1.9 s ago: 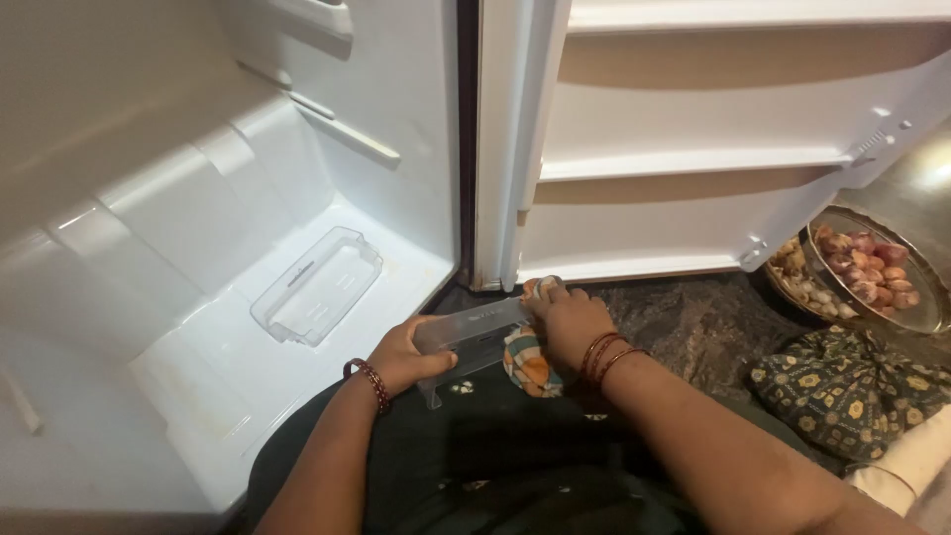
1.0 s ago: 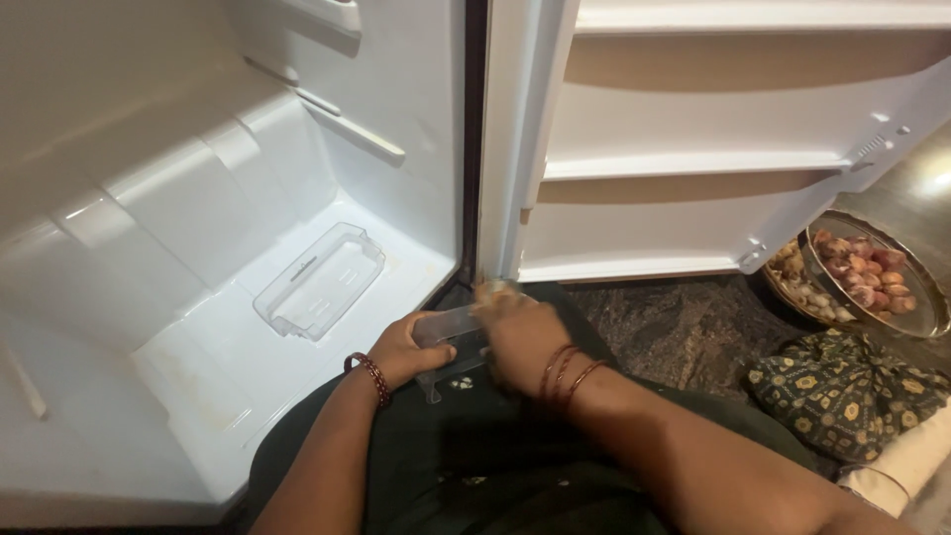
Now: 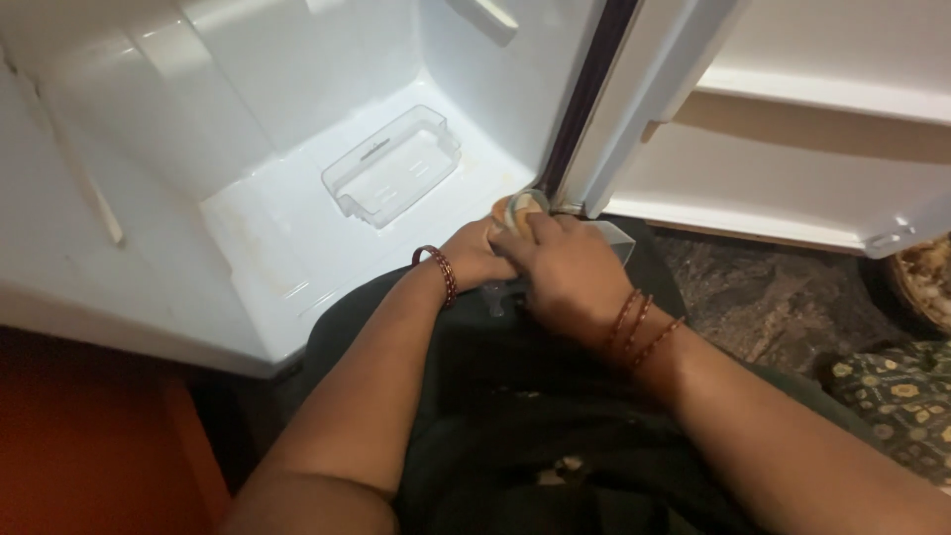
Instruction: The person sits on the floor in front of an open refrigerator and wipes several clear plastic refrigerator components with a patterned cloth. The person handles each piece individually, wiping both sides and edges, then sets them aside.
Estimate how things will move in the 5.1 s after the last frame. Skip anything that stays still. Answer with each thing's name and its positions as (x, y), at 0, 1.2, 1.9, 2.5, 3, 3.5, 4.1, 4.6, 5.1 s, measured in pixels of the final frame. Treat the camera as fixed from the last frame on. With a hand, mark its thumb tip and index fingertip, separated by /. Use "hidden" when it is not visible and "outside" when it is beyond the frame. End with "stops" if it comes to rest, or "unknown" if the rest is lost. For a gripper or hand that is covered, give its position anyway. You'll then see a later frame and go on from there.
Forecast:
clear plastic fridge door bin: (553, 263) (555, 256) (552, 255) (556, 255) (556, 254) (619, 244) (895, 375) (832, 373) (892, 375)
orange, teal and white patterned cloth: (519, 226) (600, 275) (586, 271) (602, 279) (585, 275) (647, 285) outside (836, 433) (899, 439)
left hand: (527, 273)/(529, 245) (531, 268)/(523, 232) (530, 267)/(522, 235) (533, 270)/(524, 236) (535, 269)/(527, 234) (637, 252)/(624, 203) outside (844, 390)/(839, 297) (883, 396)/(935, 209)
right hand: (536, 275)/(503, 234) (610, 263)/(582, 215) (579, 275)/(565, 227) (607, 277)/(596, 220) (592, 278)/(580, 225) (666, 283)/(661, 216) outside (913, 395)/(907, 370) outside

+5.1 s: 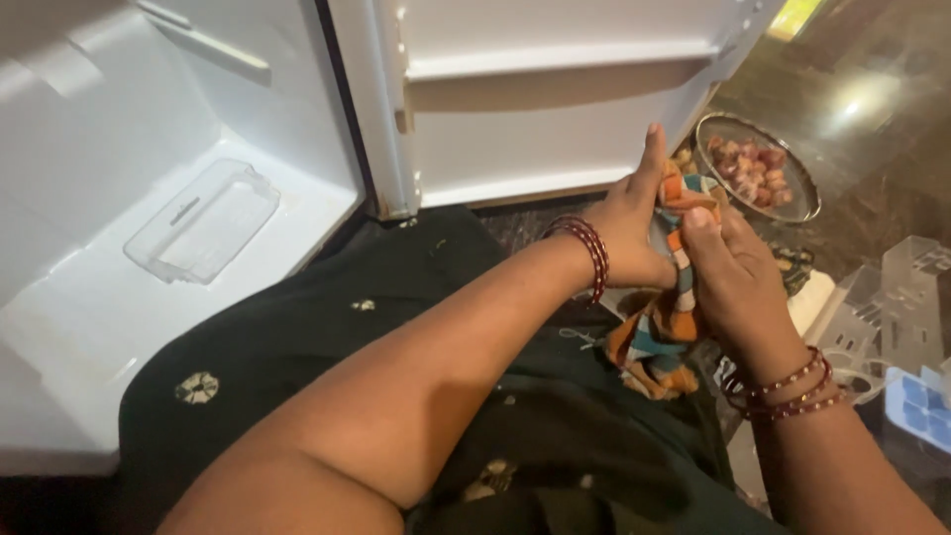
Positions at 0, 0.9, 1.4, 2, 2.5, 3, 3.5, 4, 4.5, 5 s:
clear plastic fridge door bin: (666, 260) (663, 265) (674, 241) (651, 255) (634, 268) (648, 255) (653, 255) (639, 265) (648, 265) (683, 281)
orange, teal and white patterned cloth: (672, 305) (672, 313) (674, 300) (682, 317) (678, 323) (669, 308) (678, 311) (689, 309) (671, 317) (703, 321)
left hand: (665, 279)/(644, 127) (684, 282)/(643, 129) (683, 259)/(641, 124) (661, 268)/(616, 140) (624, 261)/(579, 151) (662, 278)/(631, 144) (662, 268)/(621, 144) (621, 268)/(580, 170) (646, 292)/(611, 184) (652, 326)/(635, 224)
right hand: (699, 211)/(673, 198) (690, 242)/(682, 232) (682, 210)/(672, 204) (699, 243)/(700, 237) (694, 254)/(689, 255) (665, 220)/(673, 199) (685, 227)/(684, 224) (695, 238)/(697, 238) (642, 230)/(644, 231) (718, 241)/(727, 240)

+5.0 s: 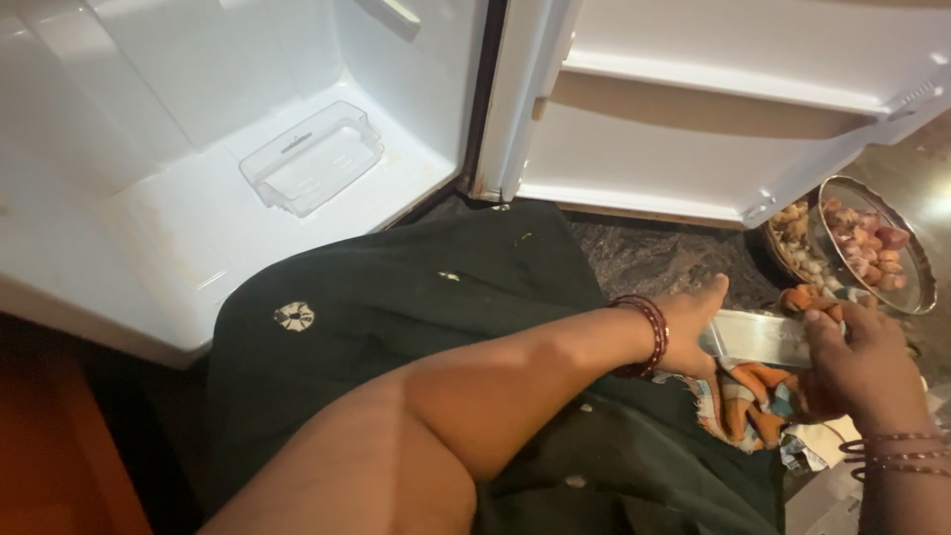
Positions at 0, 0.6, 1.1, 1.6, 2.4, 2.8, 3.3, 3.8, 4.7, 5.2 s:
clear plastic fridge door bin: (765, 340) (770, 345) (780, 348) (748, 336) (752, 340) (743, 335) (718, 332) (486, 229) (462, 253) (480, 249)
orange, teal and white patterned cloth: (767, 386) (768, 381) (738, 310) (757, 378) (733, 358) (751, 372) (732, 376) (554, 243) (499, 269) (430, 212)
left hand: (717, 377)/(727, 268) (709, 385)/(705, 340) (703, 384)/(713, 360) (686, 372)/(686, 327) (681, 379)/(670, 336) (685, 377)/(675, 341) (675, 365)/(677, 312) (471, 231)/(459, 168) (443, 269)/(439, 242) (435, 260)/(435, 232)
right hand: (810, 309)/(818, 310) (802, 315)/(790, 298) (718, 337)/(724, 304) (786, 306)/(795, 295) (728, 317)/(736, 297) (785, 300)/(775, 294) (733, 300)/(726, 276) (566, 174)/(532, 187) (494, 279)/(466, 222) (466, 296)/(403, 203)

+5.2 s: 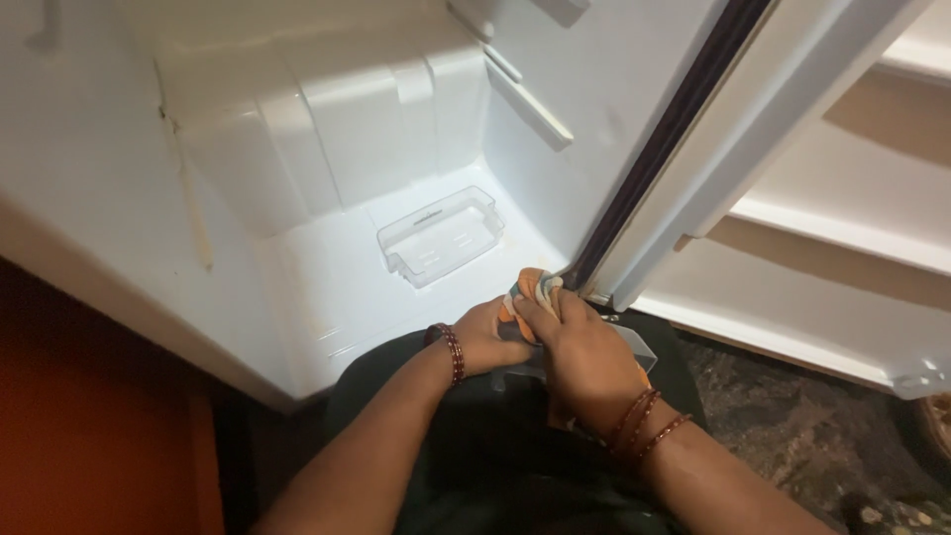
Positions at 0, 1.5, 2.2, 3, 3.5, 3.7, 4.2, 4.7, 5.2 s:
clear plastic fridge door bin: (576, 351) (557, 348) (559, 344) (557, 344) (572, 346) (558, 346) (571, 347) (568, 345) (563, 347)
orange, teal and white patterned cloth: (539, 309) (604, 389) (591, 381) (581, 361) (539, 310) (575, 337) (546, 311) (611, 397) (594, 373)
right hand: (559, 403)/(516, 296) (620, 374)/(605, 320) (603, 380)/(586, 314) (591, 375)/(579, 315) (550, 360)/(535, 312) (578, 370)/(572, 313) (553, 355)/(538, 309) (618, 384)/(627, 323) (603, 368)/(598, 322)

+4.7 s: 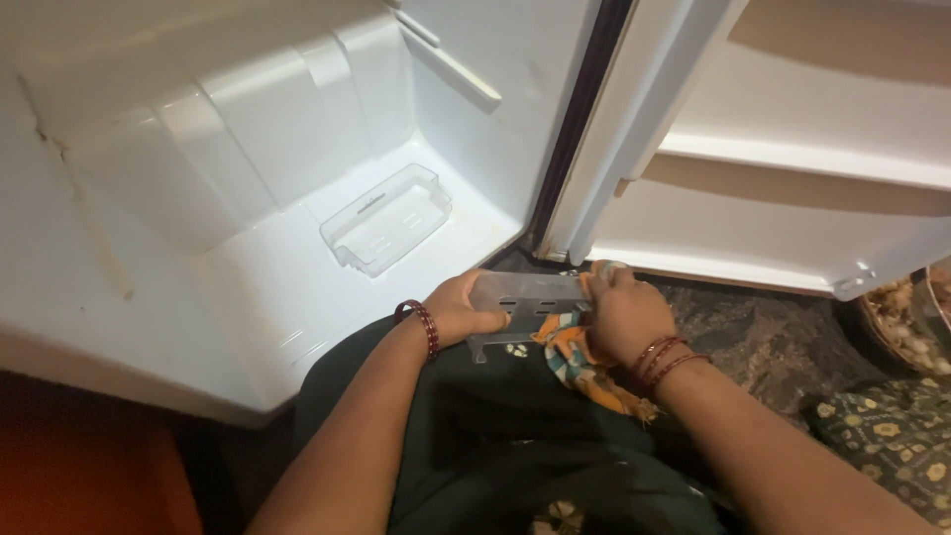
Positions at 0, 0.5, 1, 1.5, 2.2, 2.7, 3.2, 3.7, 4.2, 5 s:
clear plastic fridge door bin: (535, 308) (530, 310) (542, 310) (535, 302) (563, 288) (556, 275) (544, 258) stops
orange, teal and white patterned cloth: (584, 349) (564, 330) (489, 286) (599, 352) (573, 310) (581, 293) (558, 289) (577, 298) (584, 307) (489, 275)
left hand: (507, 323)/(502, 287) (505, 328)/(501, 290) (503, 335)/(503, 291) (506, 292)/(489, 277) (489, 274)/(499, 271) (490, 273)/(493, 263) (485, 272)/(487, 255) (480, 271)/(483, 251) (478, 269)/(482, 251) (471, 267)/(489, 246)
right hand: (588, 336)/(589, 276) (572, 323)/(560, 279) (510, 326)/(480, 284) (625, 331)/(621, 294) (525, 331)/(511, 304) (523, 315)/(511, 289) (539, 287)/(529, 262) (553, 262)/(546, 240) (557, 258)/(558, 226) (502, 300)/(485, 272)

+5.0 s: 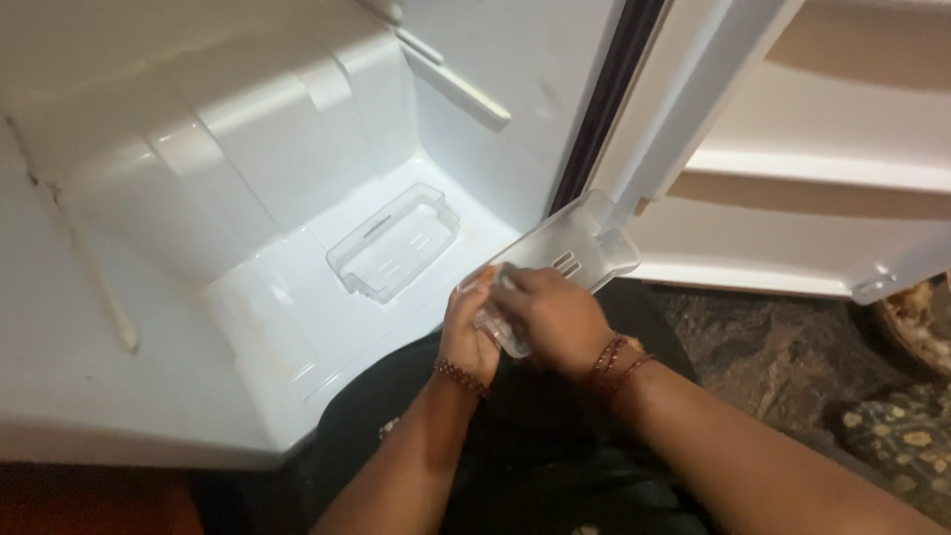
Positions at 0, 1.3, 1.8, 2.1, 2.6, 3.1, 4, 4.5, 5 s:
clear plastic fridge door bin: (553, 270) (554, 283) (552, 281) (555, 277) (548, 282) (533, 292) (554, 292) (540, 323) (468, 308)
orange, teal and white patterned cloth: (502, 294) (583, 325) (553, 307) (541, 295) (558, 331) (548, 322) (568, 339) (608, 375) (507, 287)
left hand: (482, 286)/(498, 263) (491, 296)/(492, 274) (493, 297)/(491, 276) (496, 296)/(493, 271) (478, 288)/(485, 272) (471, 297)/(466, 276) (468, 283)/(487, 277) (508, 284)/(509, 313) (434, 280)/(458, 283)
right hand: (517, 320)/(498, 291) (563, 272)/(548, 254) (551, 293)/(533, 259) (535, 284)/(524, 266) (545, 307)/(532, 285) (561, 334)/(548, 277) (535, 360)/(502, 338) (617, 347)/(581, 307) (512, 322)/(497, 272)

